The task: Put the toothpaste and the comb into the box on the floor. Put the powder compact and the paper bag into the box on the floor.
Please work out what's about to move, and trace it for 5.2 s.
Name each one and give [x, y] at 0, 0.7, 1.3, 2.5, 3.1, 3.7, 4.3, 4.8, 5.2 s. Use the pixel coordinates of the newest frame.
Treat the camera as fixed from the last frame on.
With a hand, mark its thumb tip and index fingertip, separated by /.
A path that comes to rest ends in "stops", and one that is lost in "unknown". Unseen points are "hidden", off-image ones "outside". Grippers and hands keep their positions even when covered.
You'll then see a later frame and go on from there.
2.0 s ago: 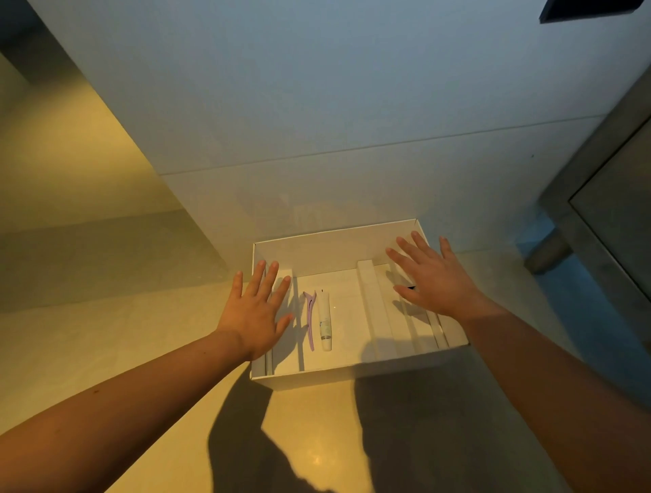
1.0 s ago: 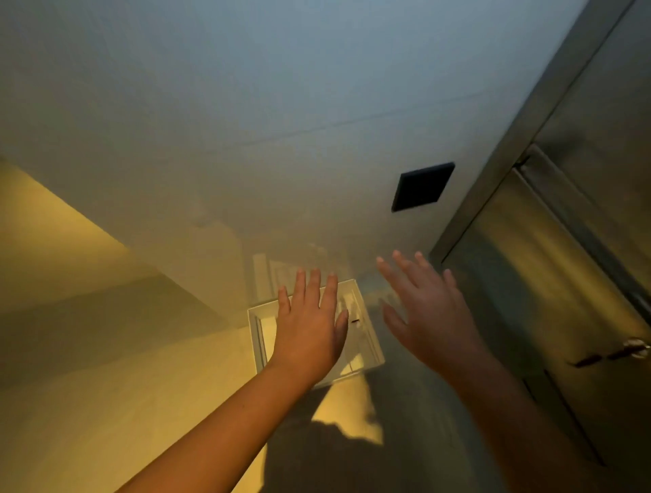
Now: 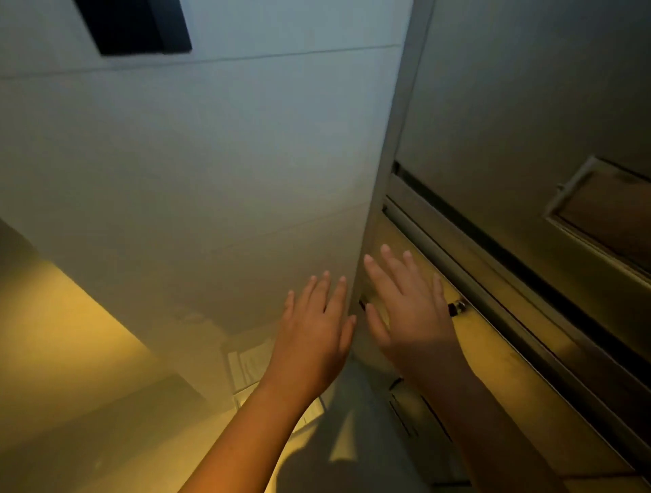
left hand: [354, 307]/[344, 262] outside unknown
right hand: [362, 297]/[364, 244] outside unknown

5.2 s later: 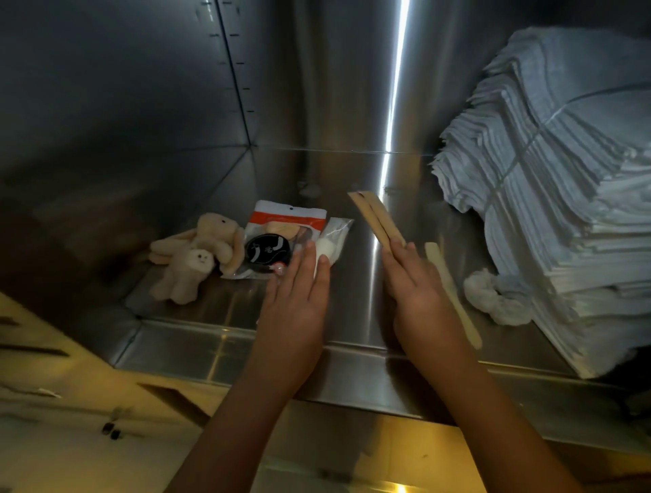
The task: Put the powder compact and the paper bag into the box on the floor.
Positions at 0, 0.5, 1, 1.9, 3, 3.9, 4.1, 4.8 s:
white toothpaste tube: [324, 251] [162, 339] outside outside outside outside outside hidden
narrow brown paper bag: [378, 224] [205, 290] outside outside outside outside outside outside
left hand: [321, 304]/[316, 245] [172, 407]/[160, 328] outside outside outside outside outside outside
right hand: [398, 302]/[386, 254] [262, 388]/[235, 317] outside outside outside outside outside outside

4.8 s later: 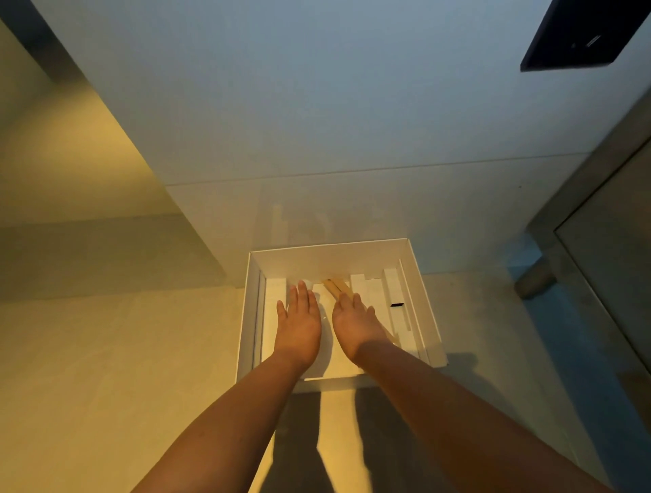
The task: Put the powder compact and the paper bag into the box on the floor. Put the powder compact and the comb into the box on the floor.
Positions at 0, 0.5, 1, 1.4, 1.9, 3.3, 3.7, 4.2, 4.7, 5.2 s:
narrow brown paper bag: [339, 291] [336, 308] [343, 310] [343, 310] [343, 310] [343, 310] hidden hidden hidden hidden
left hand: [316, 321]/[309, 280] [316, 326]/[304, 285] [319, 320]/[305, 286] [317, 268]/[310, 229] outside unknown
right hand: [345, 329]/[339, 292] [332, 329]/[333, 295] [344, 335]/[352, 293] [333, 309]/[341, 267] [359, 70]/outside unknown

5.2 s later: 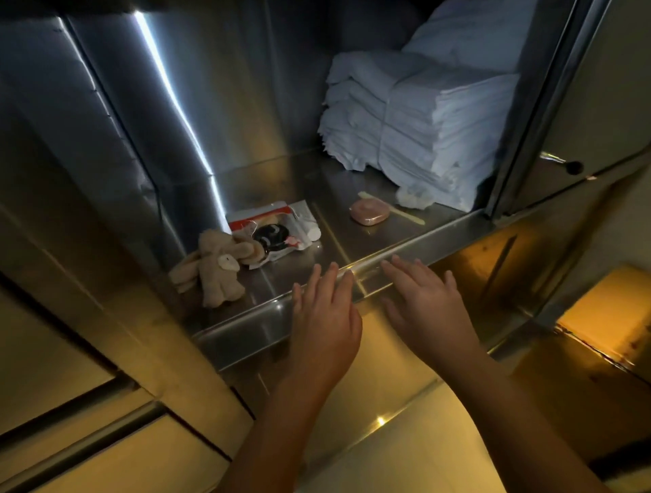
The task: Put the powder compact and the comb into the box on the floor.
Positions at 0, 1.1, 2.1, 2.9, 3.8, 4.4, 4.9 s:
pink powder compact: [369, 211] [371, 210] [387, 229] [389, 236] [316, 285] outside hidden
cream plastic comb: [392, 208] [397, 200] [401, 207] [404, 215] [318, 249] [196, 432] outside
left hand: [352, 298]/[351, 262] [394, 217]/[381, 193] [400, 240]/[399, 208] [395, 256]/[396, 223] [325, 287]/[315, 266] outside/[170, 477] unknown
right hand: [378, 295]/[380, 253] [411, 225]/[402, 208] [416, 234]/[403, 211] [426, 240]/[408, 221] [365, 278]/[340, 255] [277, 401]/[237, 415] outside

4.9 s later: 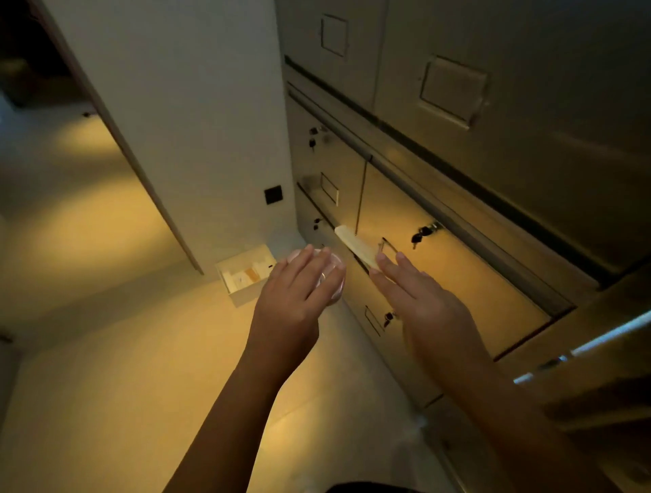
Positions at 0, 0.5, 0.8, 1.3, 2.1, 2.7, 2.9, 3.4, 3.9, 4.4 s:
pink powder compact: [323, 273] [202, 239] [175, 190] [181, 137] [198, 160] [242, 246] [246, 257] hidden hidden hidden
cream plastic comb: [359, 249] [234, 214] [198, 167] [199, 120] [208, 156] [248, 234] [250, 246] [250, 258] [249, 264] [249, 265]
left hand: [309, 281]/[329, 261] [186, 248]/[208, 230] [159, 193]/[180, 186] [169, 156]/[181, 129] [190, 176]/[198, 155] [234, 258]/[241, 241] [240, 263]/[245, 248] [241, 277]/[243, 262] [239, 280]/[240, 264] [241, 278]/[239, 265]
right hand: [396, 319]/[382, 276] [275, 266]/[249, 231] [240, 207]/[214, 180] [233, 153]/[213, 129] [223, 183]/[215, 165] [254, 245]/[250, 236] [253, 260]/[252, 249] [252, 274]/[252, 261] stops

